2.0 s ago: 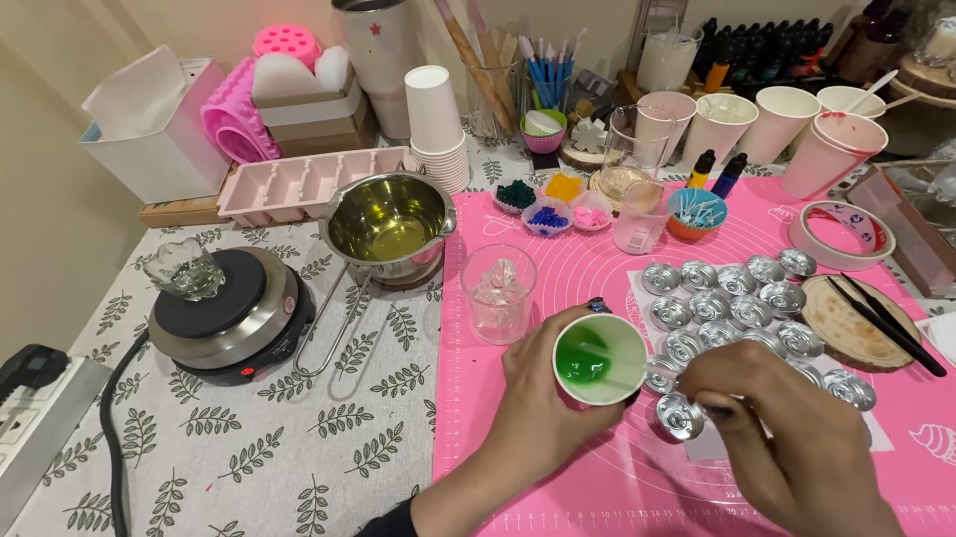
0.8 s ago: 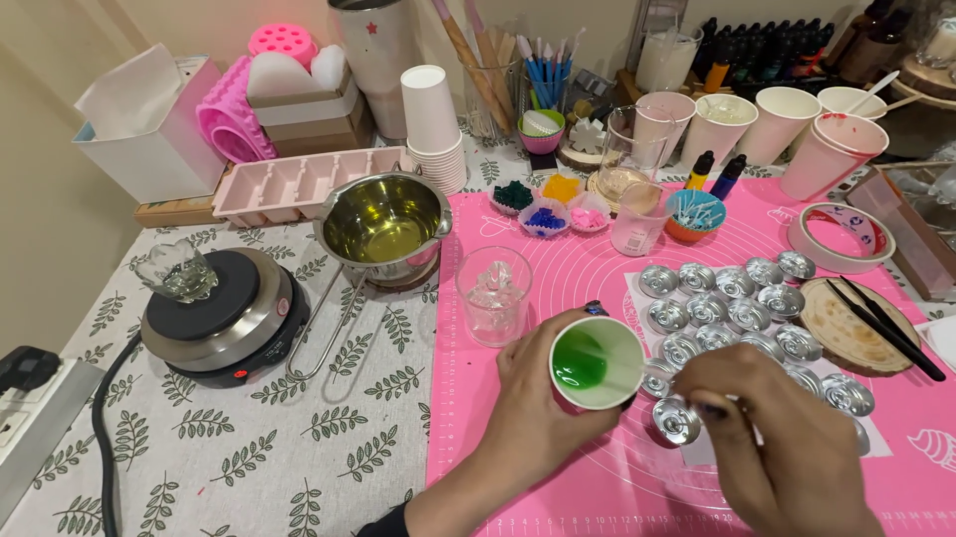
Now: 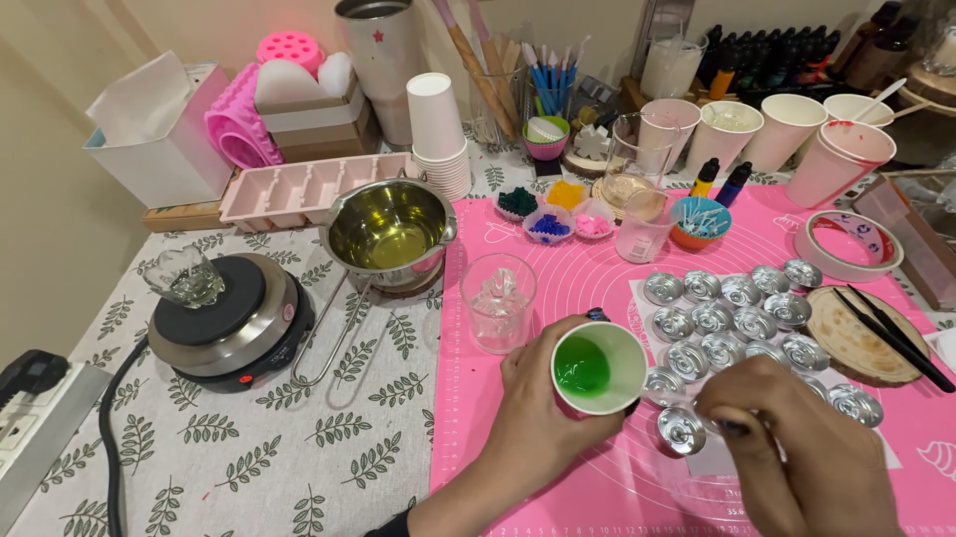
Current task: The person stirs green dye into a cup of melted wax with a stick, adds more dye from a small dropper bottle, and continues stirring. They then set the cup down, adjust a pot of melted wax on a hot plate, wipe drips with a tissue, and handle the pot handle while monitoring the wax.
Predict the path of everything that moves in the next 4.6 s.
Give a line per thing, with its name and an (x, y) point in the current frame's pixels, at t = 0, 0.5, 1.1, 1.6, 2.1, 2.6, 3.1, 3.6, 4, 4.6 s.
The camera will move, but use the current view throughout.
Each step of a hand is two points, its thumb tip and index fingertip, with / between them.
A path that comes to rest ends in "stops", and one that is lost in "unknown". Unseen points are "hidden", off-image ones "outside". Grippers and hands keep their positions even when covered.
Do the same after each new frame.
white paper cup of green wax: (599, 370) (597, 373) (594, 383) (597, 390) stops
left hand: (622, 421)/(587, 325) (620, 423)/(585, 326) (615, 435)/(589, 340) (610, 449)/(593, 353) (610, 451)/(596, 354) (612, 451)/(596, 352) (615, 452)/(598, 353) (610, 449)/(599, 355) (615, 452)/(600, 354) (617, 446)/(598, 350)
right hand: (717, 404)/(716, 405) (705, 416)/(700, 414) (739, 398)/(717, 396) (745, 402)/(731, 406) (729, 404)/(720, 404) (722, 415)/(724, 416) (743, 410)/(744, 421) (728, 419)/(718, 419) (719, 409)/(714, 413) (715, 410)/(701, 405)

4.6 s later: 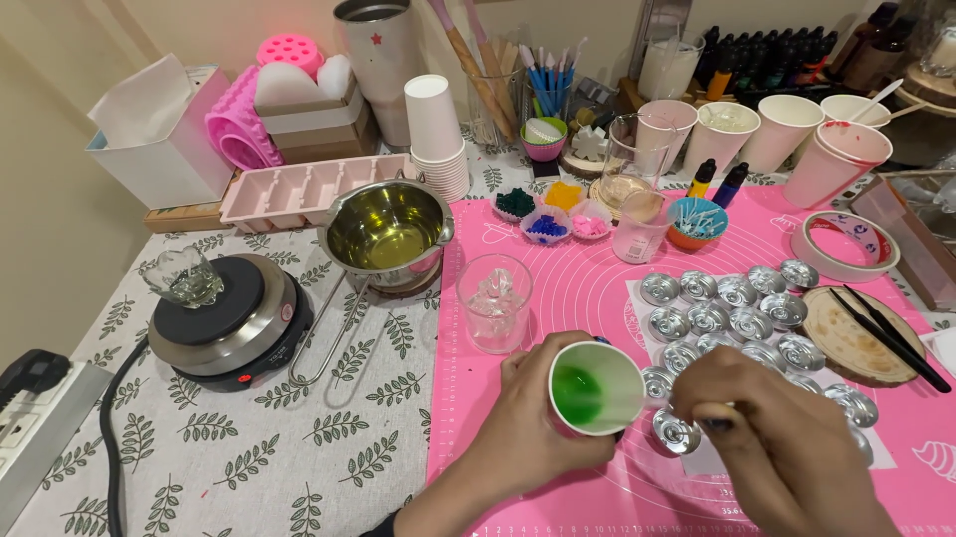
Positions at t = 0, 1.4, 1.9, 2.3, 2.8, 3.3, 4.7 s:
clear glass stirring rod: (666, 401) (663, 376) (666, 387) (668, 391) (668, 407) (671, 403) (692, 418)
left hand: (611, 445)/(593, 349) (603, 441)/(585, 346) (603, 443)/(586, 352) (604, 448)/(590, 351) (610, 455)/(593, 353) (613, 459)/(597, 357) (618, 466)/(603, 361)
right hand: (709, 410)/(695, 404) (704, 378)/(695, 376) (709, 388)/(694, 384) (704, 396)/(693, 389) (705, 406)/(695, 409) (703, 409)/(697, 411) (727, 419)/(728, 417)

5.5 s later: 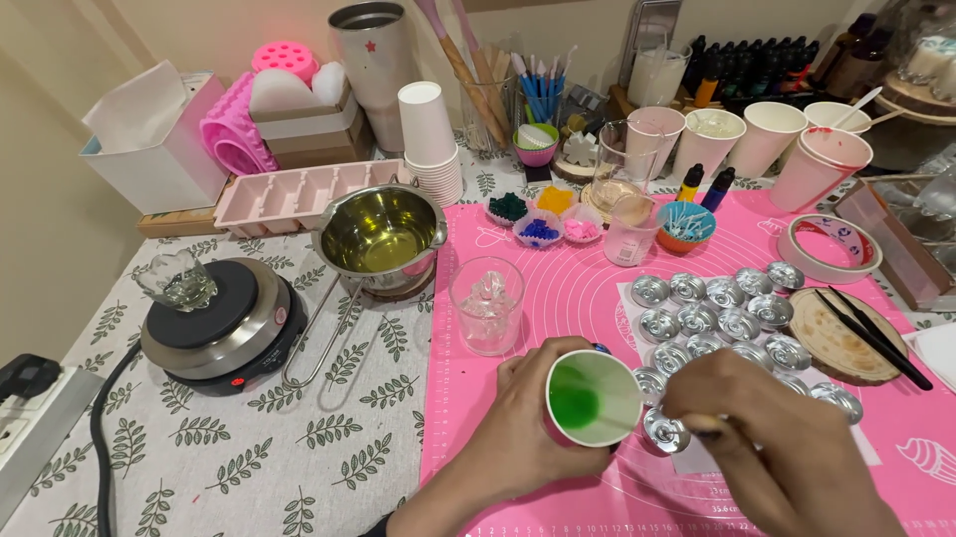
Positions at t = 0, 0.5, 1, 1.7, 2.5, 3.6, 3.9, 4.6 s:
clear glass stirring rod: (662, 412) (692, 404) (718, 397) (713, 408) (682, 405) (655, 403) (660, 418) (657, 428)
left hand: (608, 456)/(592, 353) (602, 468)/(603, 371) (608, 472)/(605, 379) (609, 463)/(595, 372) (619, 465)/(604, 364) (606, 450)/(584, 352) (606, 453)/(587, 353) (613, 457)/(594, 354)

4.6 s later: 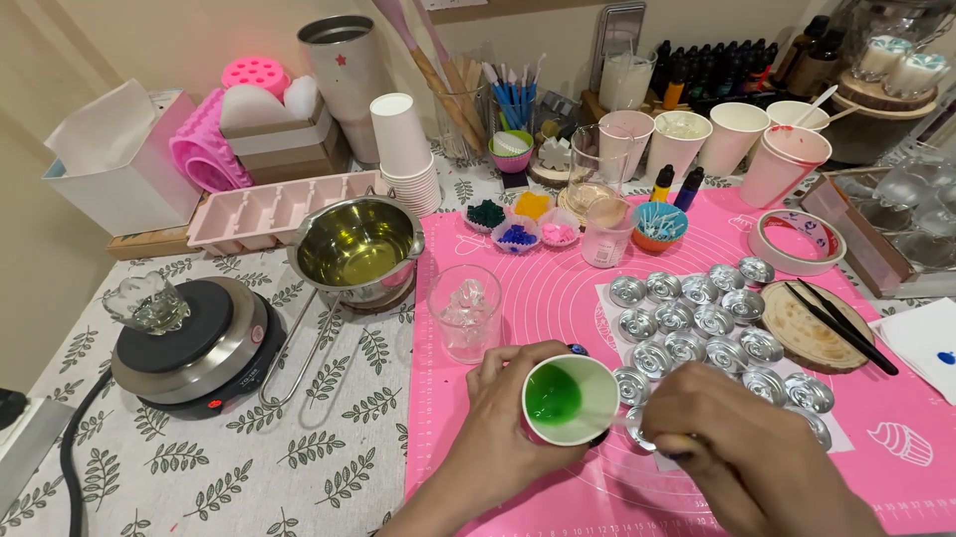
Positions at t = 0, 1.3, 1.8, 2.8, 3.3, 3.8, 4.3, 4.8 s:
white paper cup of green wax: (569, 401) (551, 382) (544, 374) (539, 366) (523, 369) (534, 371) (547, 366) (558, 362)
clear glass stirring rod: (632, 425) (682, 373) (710, 314) (764, 329) outside outside hidden hidden
orange dye dropper bottle: (672, 95) (672, 95) (672, 95) (672, 95) (672, 95) (672, 95) (672, 95) (693, 96)
small black bottle cap: (678, 73) (678, 73) (678, 73) (678, 73) (678, 73) (678, 73) (678, 73) (701, 64)
left hand: (589, 456)/(567, 356) (574, 428)/(541, 336) (581, 422)/(539, 320) (559, 412)/(535, 330) (537, 413)/(517, 329) (555, 412)/(531, 332) (571, 408)/(536, 324) (572, 409)/(546, 325)
right hand: (654, 436)/(662, 432) (833, 357)/(789, 356) (865, 276)/(836, 286) (904, 316)/(860, 321) outside outside (692, 108)/(696, 94) (672, 94)/(679, 71)

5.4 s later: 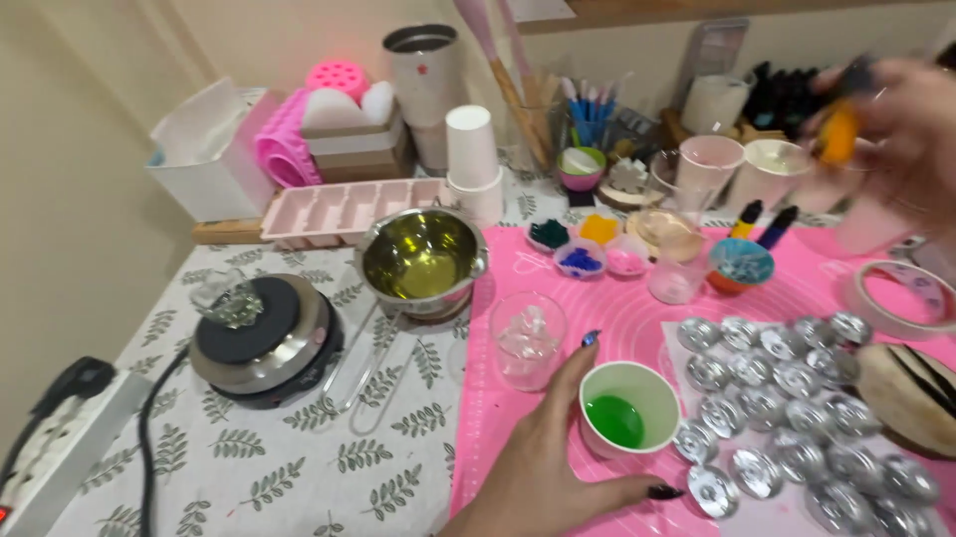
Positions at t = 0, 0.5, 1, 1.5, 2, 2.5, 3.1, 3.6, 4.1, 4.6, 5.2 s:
orange dye dropper bottle: (838, 131) (680, 406) (681, 390) (698, 398) (710, 382) (734, 348) (784, 322) (771, 325) (755, 329) (735, 348) (742, 349)
small black bottle cap: (857, 79) (652, 399) (629, 387) (646, 395) (595, 401) (505, 500) stops
left hand: (654, 497)/(585, 345) (627, 430)/(636, 383) (639, 415)/(609, 395) (632, 436)/(626, 382) (584, 394)/(574, 419) (490, 489)/(448, 473) (336, 442)/(320, 385) (362, 467)/(321, 383) (364, 483)/(322, 391) (389, 508)/(366, 444) (648, 506)/(587, 373)
right hand: (869, 129)/(846, 97) (703, 406)/(677, 382) (691, 401)/(687, 377) (710, 410)/(695, 374) (727, 407)/(718, 366) (756, 371)/(743, 335) (775, 340)/(768, 323) (765, 343)/(768, 327) (772, 341)/(763, 327) (776, 359)/(750, 339) (783, 375)/(742, 344)

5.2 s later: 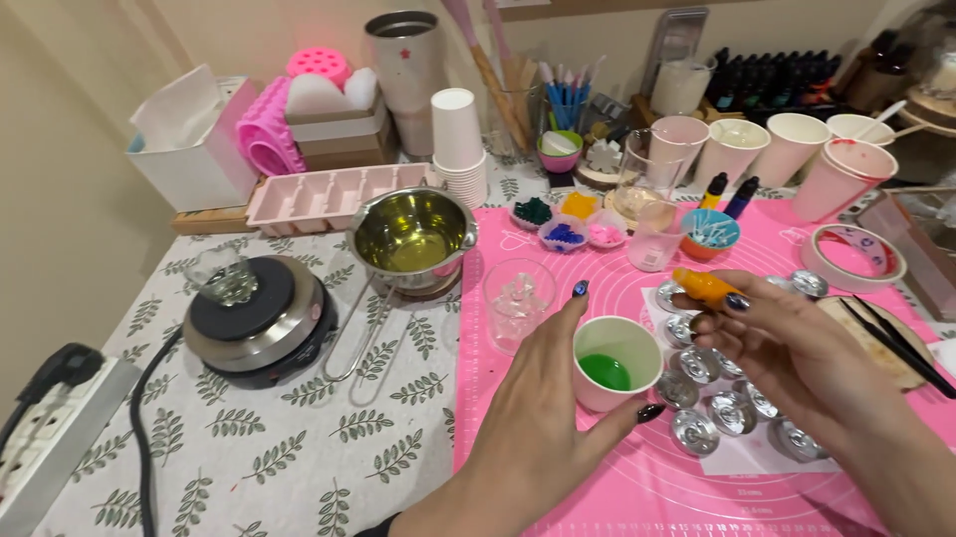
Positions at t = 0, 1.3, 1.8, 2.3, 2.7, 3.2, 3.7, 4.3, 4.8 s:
white paper cup of green wax: (615, 362) (630, 384) (629, 385) (629, 383) (630, 383) (629, 382) (628, 381) (629, 381) (618, 372)
orange dye dropper bottle: (705, 286) (677, 337) (666, 341) (669, 342) (667, 344) (670, 342) (668, 345) (671, 340) (694, 325)
left hand: (632, 413)/(574, 302) (642, 434)/(606, 340) (643, 433)/(607, 341) (645, 433)/(604, 339) (643, 433)/(603, 338) (644, 432)/(608, 340) (644, 430)/(607, 339) (643, 431)/(604, 338) (624, 453)/(558, 335)
right hand: (741, 303)/(705, 284) (690, 358)/(676, 317) (683, 358)/(670, 326) (685, 360)/(673, 331) (685, 362)/(673, 332) (688, 360)/(673, 329) (687, 365)/(673, 334) (690, 356)/(673, 327) (717, 343)/(697, 314)

